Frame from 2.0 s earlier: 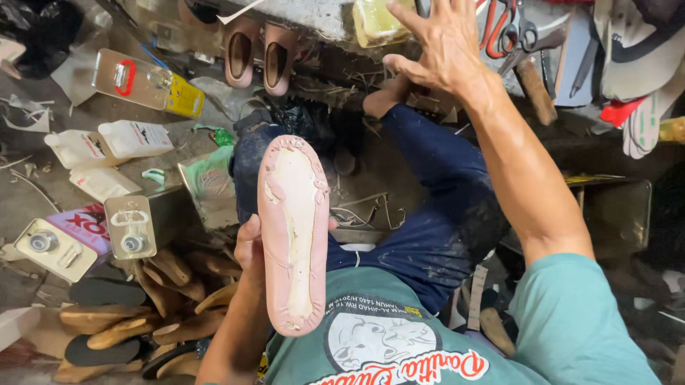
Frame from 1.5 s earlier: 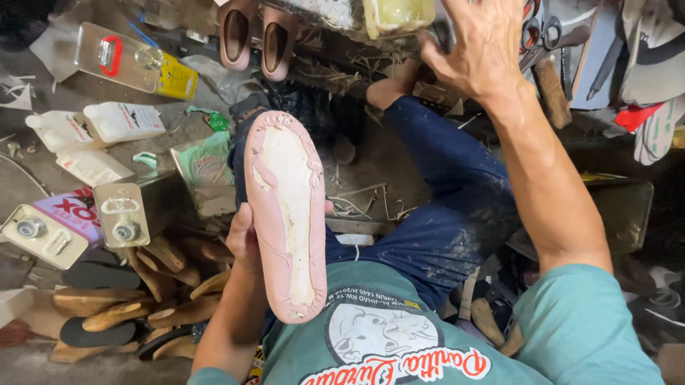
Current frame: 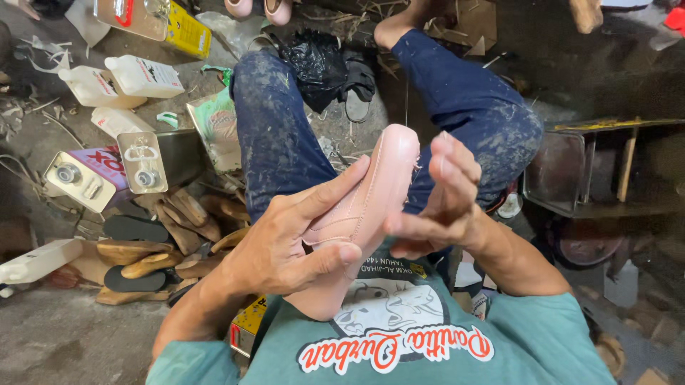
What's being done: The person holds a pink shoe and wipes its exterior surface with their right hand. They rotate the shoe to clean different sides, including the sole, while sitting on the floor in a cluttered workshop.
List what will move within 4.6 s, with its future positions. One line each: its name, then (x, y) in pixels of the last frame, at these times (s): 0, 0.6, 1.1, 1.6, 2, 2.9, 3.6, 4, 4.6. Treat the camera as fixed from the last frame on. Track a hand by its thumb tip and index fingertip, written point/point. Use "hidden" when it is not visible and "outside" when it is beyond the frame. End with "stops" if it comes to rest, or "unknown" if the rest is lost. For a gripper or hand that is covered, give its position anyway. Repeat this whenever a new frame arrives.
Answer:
left hand: (353, 257)/(358, 173) (357, 244)/(361, 164) (353, 246)/(356, 165) (356, 270)/(367, 188) (353, 263)/(363, 183) (350, 246)/(356, 167) (362, 253)/(367, 169) (359, 243)/(363, 164) (345, 225)/(355, 161)
right hand: (405, 259)/(396, 219) (410, 239)/(407, 188) (411, 250)/(395, 210) (459, 233)/(425, 175) (453, 216)/(420, 163) (426, 223)/(405, 179) (438, 226)/(418, 168) (424, 242)/(403, 202) (409, 255)/(395, 233)

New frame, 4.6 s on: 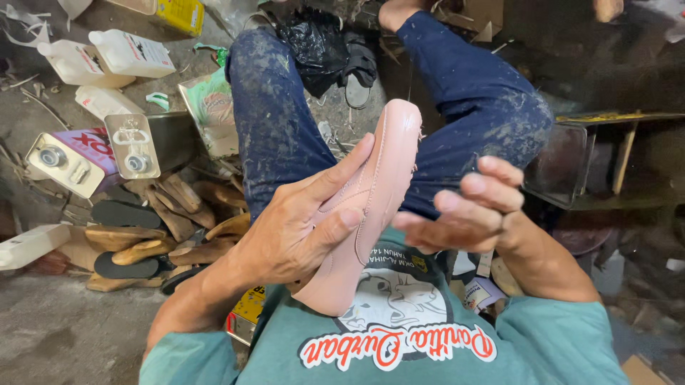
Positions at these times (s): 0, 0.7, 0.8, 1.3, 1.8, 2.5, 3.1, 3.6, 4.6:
pink shoe on wooden last: (366, 206) (369, 209) (364, 207) (357, 201) (351, 199) (344, 201) (359, 204) (351, 202) (371, 205)
left hand: (354, 220)/(364, 152) (360, 219)/(370, 151) (355, 211)/(363, 144) (345, 196)/(353, 137) (337, 190)/(346, 137) (330, 187)/(336, 136) (348, 191)/(359, 136) (335, 187)/(347, 134) (352, 239)/(366, 176)
right hand: (416, 250)/(403, 228) (427, 232)/(404, 196) (411, 249)/(390, 224) (392, 249)/(376, 227) (393, 241)/(375, 207) (383, 265)/(359, 230) (446, 184)/(505, 151) (414, 262)/(403, 259) (465, 173)/(544, 121)

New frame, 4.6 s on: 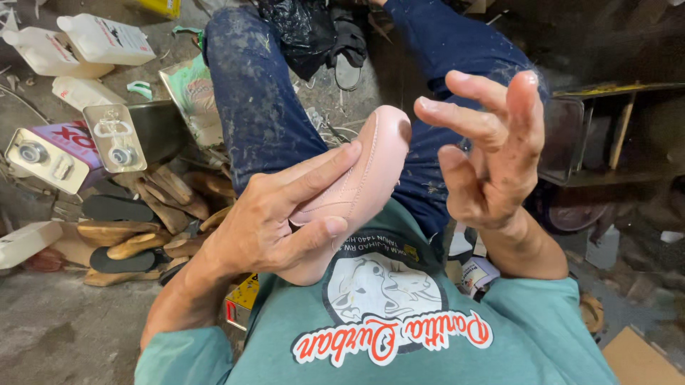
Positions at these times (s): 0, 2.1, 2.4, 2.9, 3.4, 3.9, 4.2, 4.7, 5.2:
pink shoe on wooden last: (355, 192) (247, 55) (243, 49) (336, 125) (361, 150) (356, 147) (353, 148) (348, 142) (344, 136)
left hand: (337, 229)/(349, 162) (205, 65)/(213, 27) (201, 64)/(200, 12) (309, 147)/(300, 70) (337, 171)/(332, 95) (338, 164)/(333, 97) (333, 164)/(329, 98) (330, 153)/(324, 93) (328, 146)/(321, 90)

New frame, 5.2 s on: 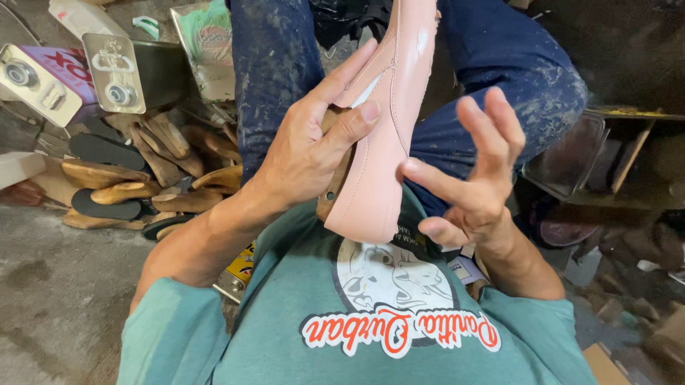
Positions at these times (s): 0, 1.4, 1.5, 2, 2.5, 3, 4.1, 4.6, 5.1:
pink shoe on wooden last: (390, 107) (386, 122) (387, 122) (389, 122) (389, 124) (386, 129) (351, 85) (332, 59) (345, 63)
left hand: (373, 115)/(372, 51) (370, 122)/(370, 57) (371, 125)/(370, 59) (370, 127)/(373, 59) (374, 131)/(376, 70) (377, 129)/(381, 74) (337, 67)/(335, 29) (314, 29)/(317, 9) (329, 17)/(338, 13)
right hand: (434, 235)/(407, 169) (429, 271)/(400, 223) (424, 272)/(393, 227) (424, 230)/(399, 178) (467, 187)/(476, 141) (423, 198)/(437, 174) unknown

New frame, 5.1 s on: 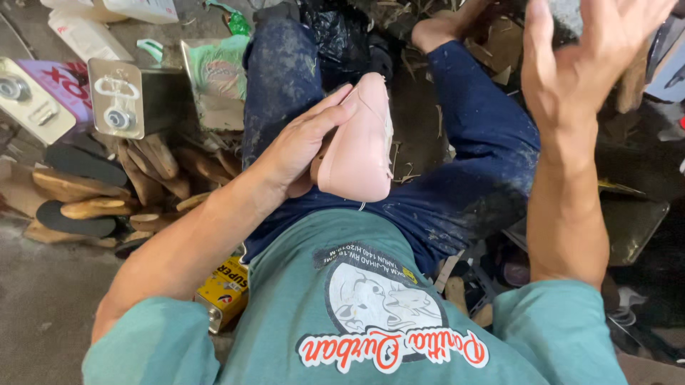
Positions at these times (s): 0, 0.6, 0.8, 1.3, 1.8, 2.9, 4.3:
pink shoe on wooden last: (359, 141) (387, 193) (389, 196) (382, 201) (384, 201) (384, 204) (377, 194)
left hand: (353, 111)/(354, 93) (389, 167)/(382, 139) (391, 169)/(384, 140) (386, 172)/(380, 160) (383, 174)/(374, 152) (386, 181)/(380, 145) (376, 182)/(366, 134)
right hand: (531, 8)/outside (424, 277)/(415, 267) (441, 269)/(425, 222) (421, 282)/(414, 256) (433, 297)/(413, 249) (448, 287)/(415, 233) (491, 219)/(516, 176)

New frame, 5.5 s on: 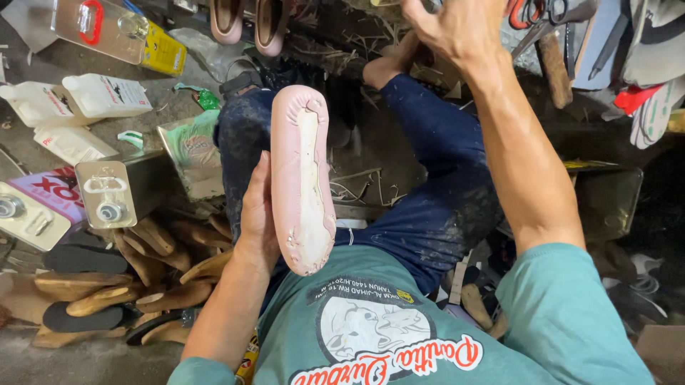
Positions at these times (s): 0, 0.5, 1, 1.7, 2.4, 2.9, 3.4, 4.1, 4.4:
pink shoe on wooden last: (303, 180) (299, 178) (306, 171) (363, 238) (364, 244) (357, 235) (352, 225) stops
left hand: (264, 159)/(314, 153) (259, 158)/(293, 144) (281, 189)/(278, 160) (342, 275)/(318, 214) (349, 275)/(324, 221) (344, 225)/(335, 202) (340, 216)/(328, 195) stops

